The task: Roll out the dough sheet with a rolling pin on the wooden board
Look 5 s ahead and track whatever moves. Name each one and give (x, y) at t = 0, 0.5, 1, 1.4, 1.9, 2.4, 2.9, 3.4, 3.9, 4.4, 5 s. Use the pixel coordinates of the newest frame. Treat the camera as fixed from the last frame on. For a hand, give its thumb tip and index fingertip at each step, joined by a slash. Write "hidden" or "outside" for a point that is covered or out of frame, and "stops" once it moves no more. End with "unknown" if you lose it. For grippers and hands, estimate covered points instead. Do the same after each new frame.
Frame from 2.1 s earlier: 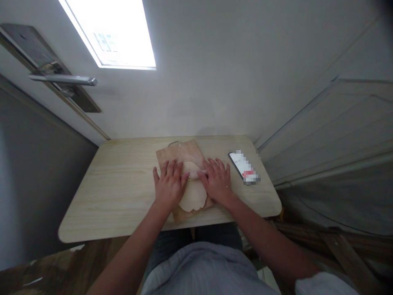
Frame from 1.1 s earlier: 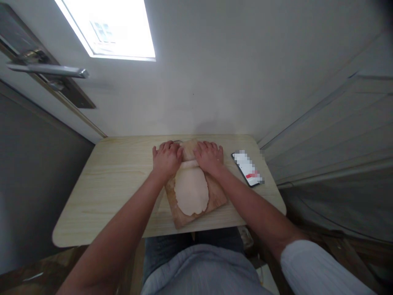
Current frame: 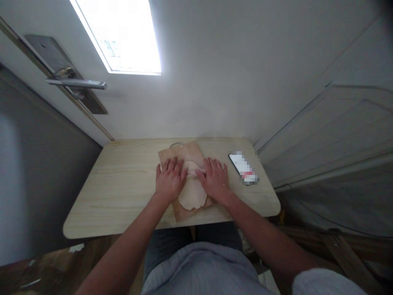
wooden rolling pin: (192, 173) (195, 182) (193, 176) (192, 171) (190, 169) (189, 166) (188, 163) (189, 167) (191, 173) (192, 183) (192, 188)
left hand: (186, 170)/(183, 161) (188, 187)/(184, 172) (187, 177)/(185, 166) (186, 169)/(183, 160) (184, 162)/(183, 157) (182, 156)/(182, 152) (181, 150)/(180, 146) (182, 157)/(181, 150) (185, 169)/(183, 160) (185, 191)/(184, 174) (184, 193)/(185, 186)
right hand: (198, 171)/(204, 160) (201, 188)/(208, 172) (198, 178)/(206, 164) (197, 169)/(202, 160) (195, 162)/(199, 156) (194, 155)/(197, 150) (193, 151)/(197, 143) (195, 157)/(200, 148) (196, 172)/(202, 160) (199, 197)/(205, 176) (205, 183)/(206, 177)

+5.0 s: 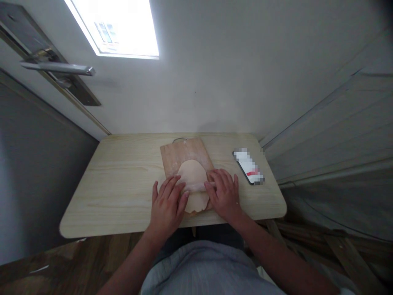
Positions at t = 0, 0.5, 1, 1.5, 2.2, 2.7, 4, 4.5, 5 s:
wooden rolling pin: (195, 188) (195, 182) (197, 193) (218, 173) (220, 172) (202, 155) (195, 164) (194, 173) (189, 166)
flat dough sheet: (193, 184) (193, 184) (193, 184) (190, 184) (193, 173) (190, 176) stops
left hand: (185, 194)/(187, 185) (185, 175)/(183, 165) (186, 195)/(185, 181) (181, 158)/(180, 162) (188, 149)/(182, 151) (176, 138)/(177, 141) (184, 159)/(183, 152) (185, 177)/(182, 164) (179, 172)/(176, 161)
right hand: (208, 183)/(209, 175) (203, 176)/(207, 163) (205, 198)/(212, 183) (226, 185)/(227, 183) (226, 184)/(227, 182) (215, 162)/(216, 161) (208, 160)/(208, 154) (209, 172)/(211, 163) (203, 158)/(205, 155)

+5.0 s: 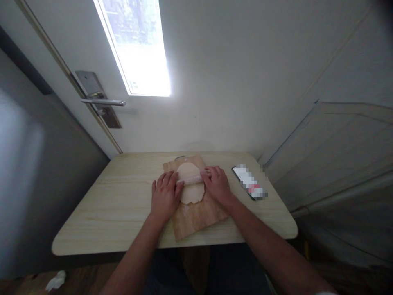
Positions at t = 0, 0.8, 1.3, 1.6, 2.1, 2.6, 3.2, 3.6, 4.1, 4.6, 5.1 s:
wooden rolling pin: (190, 179) (190, 175) (191, 176) (192, 178) (192, 178) (192, 175) (195, 177) (194, 177) (194, 173) (194, 171) (194, 175)
left hand: (180, 183)/(178, 174) (179, 166)/(178, 164) (181, 172)/(179, 168) (182, 176)/(180, 171) (182, 171)/(181, 169) (182, 171)/(184, 170) (184, 167)/(178, 163) (180, 169)/(177, 168) (182, 164)/(178, 165) (188, 159)/(185, 157) (186, 163)/(185, 158)
right hand: (203, 172)/(205, 169) (202, 166)/(202, 164) (204, 170)/(203, 168) (204, 171)/(204, 167) (204, 174)/(207, 171) (204, 165)/(204, 162) (208, 168)/(210, 172) (206, 168)/(208, 172) (208, 164)/(210, 168) (204, 161)/(205, 155) (206, 166)/(208, 162)

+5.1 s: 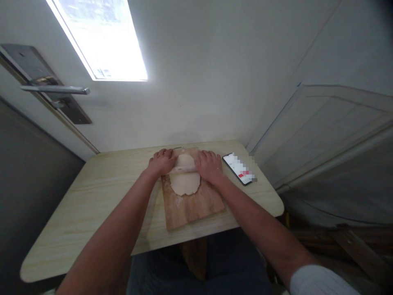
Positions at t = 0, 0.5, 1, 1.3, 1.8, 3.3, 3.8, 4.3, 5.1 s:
wooden rolling pin: (185, 169) (186, 171) (187, 175) (187, 176) (185, 175) (187, 177) (188, 179) (190, 182) (192, 191)
left hand: (176, 158)/(174, 152) (176, 162)/(174, 155) (177, 167)/(174, 160) (177, 169)/(174, 162) (177, 166)/(174, 157) (182, 167)/(176, 159) (183, 172)/(175, 162) (184, 177)/(175, 166) (187, 197)/(175, 179)
right hand: (197, 159)/(199, 154) (197, 164)/(199, 161) (198, 170)/(200, 163) (199, 172)/(202, 164) (194, 162)/(198, 159) (195, 165)/(202, 161) (195, 171)/(201, 164) (196, 176)/(203, 167) (199, 195)/(208, 178)

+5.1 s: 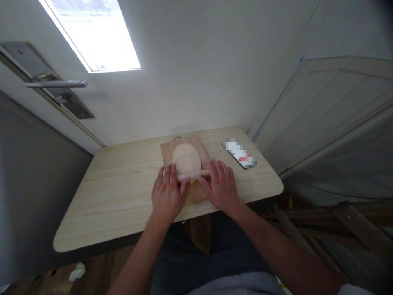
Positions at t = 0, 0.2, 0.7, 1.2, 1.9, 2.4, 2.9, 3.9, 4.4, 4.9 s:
wooden rolling pin: (193, 175) (193, 177) (194, 179) (190, 170) (187, 162) (185, 159) (184, 156) (184, 157) (185, 159) (185, 161)
left hand: (187, 180)/(175, 165) (188, 185)/(175, 168) (189, 190)/(177, 172) (184, 169)/(176, 158) (181, 154)/(176, 148) (179, 147)/(175, 142) (176, 141)/(174, 138) (179, 146)/(175, 141) (181, 148)/(175, 143) (181, 151)/(175, 145)
right hand: (199, 178)/(208, 163) (200, 182)/(209, 166) (202, 185)/(209, 168) (197, 163)/(203, 154) (192, 150)/(197, 145) (187, 145)/(194, 138) (185, 138)/(194, 136) (187, 142)/(197, 137) (188, 145)/(197, 139) (190, 149)/(198, 140)

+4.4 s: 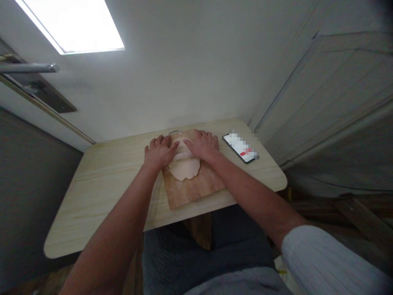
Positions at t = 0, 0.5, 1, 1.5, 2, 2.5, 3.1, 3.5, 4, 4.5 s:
wooden rolling pin: (182, 155) (183, 157) (184, 158) (184, 160) (185, 162) (186, 164) (187, 167) (188, 169) (189, 171) (190, 173)
left hand: (177, 143)/(171, 137) (178, 146)/(172, 140) (177, 151)/(170, 142) (177, 153)/(169, 142) (178, 155)/(170, 144) (179, 158)/(171, 149) (181, 164)/(173, 154) (182, 168)/(174, 157) (183, 174)/(173, 160) unknown
right hand: (185, 139)/(195, 132) (187, 143)/(196, 134) (189, 146)/(197, 137) (190, 149)/(197, 140) (191, 152)/(198, 142) (191, 156)/(198, 147) (192, 161)/(199, 149) (193, 165)/(200, 151) (195, 170)/(203, 155) (197, 180)/(204, 161)

